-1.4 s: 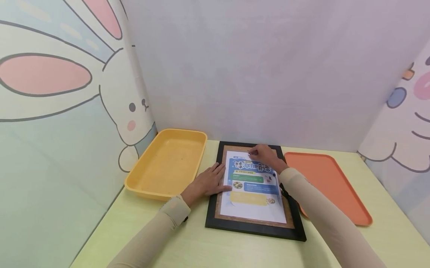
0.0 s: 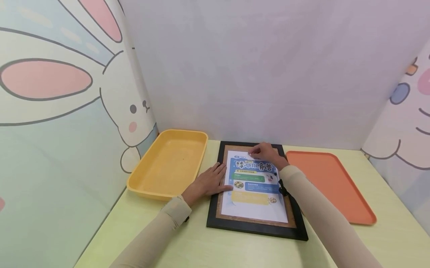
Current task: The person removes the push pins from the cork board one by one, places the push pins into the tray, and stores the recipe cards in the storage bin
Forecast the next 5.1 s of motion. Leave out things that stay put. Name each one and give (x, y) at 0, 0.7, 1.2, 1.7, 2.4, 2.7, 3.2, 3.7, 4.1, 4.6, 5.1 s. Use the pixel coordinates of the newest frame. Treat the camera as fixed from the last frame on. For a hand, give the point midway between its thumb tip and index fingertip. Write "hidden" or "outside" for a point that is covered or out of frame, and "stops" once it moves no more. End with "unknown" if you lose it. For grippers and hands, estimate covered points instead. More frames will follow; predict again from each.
small pale push pin: (249, 153) (249, 154) (251, 153) (257, 153) (270, 151) (277, 151) (285, 154) (287, 155) (288, 155) stops
right hand: (251, 155) (251, 155) (253, 155) (258, 155) (273, 152) (280, 154) (288, 156) (290, 156) (292, 157) stops

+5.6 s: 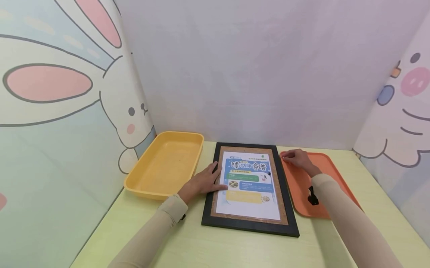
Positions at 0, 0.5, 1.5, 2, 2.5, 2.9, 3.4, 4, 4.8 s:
right hand: (287, 159) (286, 159) (282, 158) (276, 158) (271, 159) (268, 159) (266, 158) stops

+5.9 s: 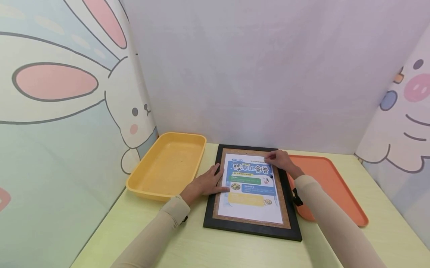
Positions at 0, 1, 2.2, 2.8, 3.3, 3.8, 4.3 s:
green push pin: (265, 159) (265, 159) (270, 157) (274, 157) (280, 157) (282, 158) (284, 160)
right hand: (267, 161) (267, 161) (271, 159) (277, 158) (283, 158) (285, 160) (288, 162)

